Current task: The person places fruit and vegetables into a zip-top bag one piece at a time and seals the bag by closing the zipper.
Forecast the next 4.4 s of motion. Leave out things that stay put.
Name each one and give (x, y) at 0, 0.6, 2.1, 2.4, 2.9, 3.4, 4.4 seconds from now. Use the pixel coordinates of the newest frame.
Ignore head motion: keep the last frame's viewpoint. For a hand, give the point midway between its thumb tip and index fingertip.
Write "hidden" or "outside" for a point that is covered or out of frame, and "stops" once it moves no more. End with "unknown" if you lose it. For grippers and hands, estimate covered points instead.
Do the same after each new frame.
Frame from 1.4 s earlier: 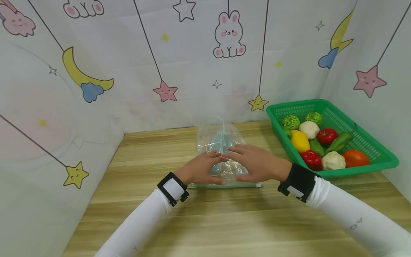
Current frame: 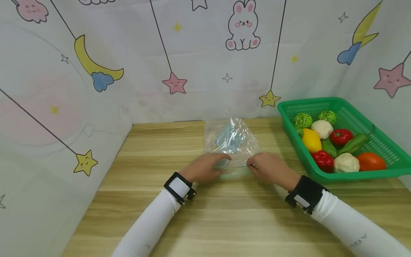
clear zip-top bag: (231, 145) (234, 140) (241, 120) (242, 119) (240, 121) (240, 123) (243, 117)
left hand: (222, 165) (209, 142) (212, 108) (217, 103) (212, 113) (214, 110) (218, 109)
right hand: (245, 167) (245, 138) (249, 113) (249, 112) (247, 116) (245, 119) (293, 100)

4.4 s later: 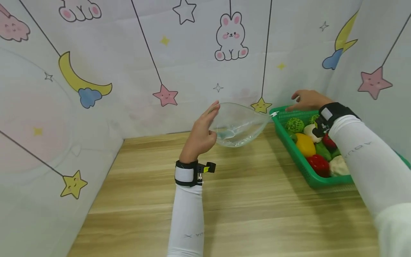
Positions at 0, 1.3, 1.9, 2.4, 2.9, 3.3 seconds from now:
bumpy green toy vegetable: (294, 126) (288, 123) (297, 100) (295, 85) (288, 68) (272, 70)
right hand: (284, 105) (284, 126) (286, 106) (283, 89) (274, 73) (256, 75)

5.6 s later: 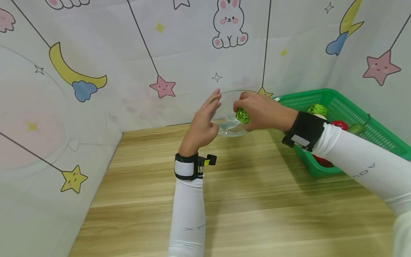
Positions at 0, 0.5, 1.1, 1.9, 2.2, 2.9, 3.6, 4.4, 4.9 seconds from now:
clear zip-top bag: (230, 119) (230, 119) (233, 117) (238, 114) stops
bumpy green toy vegetable: (243, 116) (241, 117) (220, 120) stops
right hand: (235, 121) (234, 120) (234, 118) (238, 93) (264, 64) (304, 66) (310, 93) (305, 109) (307, 108)

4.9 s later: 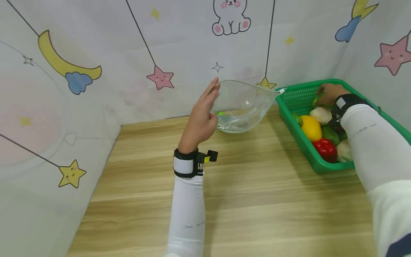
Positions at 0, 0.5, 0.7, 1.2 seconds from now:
bumpy green toy vegetable: (319, 99) (326, 87) (329, 82) (327, 70)
right hand: (312, 100) (316, 85) (317, 81) (312, 70)

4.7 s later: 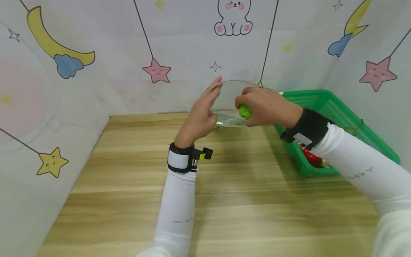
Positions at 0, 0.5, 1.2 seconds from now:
bumpy green toy vegetable: (245, 111) (234, 113) (234, 113)
right hand: (238, 117) (239, 115) (234, 98)

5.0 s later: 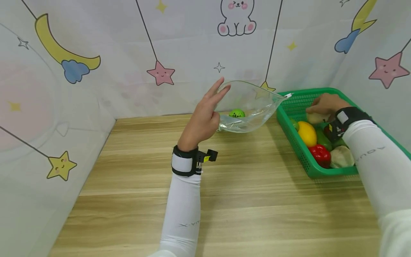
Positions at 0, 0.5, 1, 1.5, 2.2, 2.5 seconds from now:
white toy garlic bulb: (317, 115) (320, 108) (320, 100) (321, 84) (317, 55) (309, 49)
right hand: (304, 109) (306, 100) (307, 101) (307, 86) (301, 60) (293, 54)

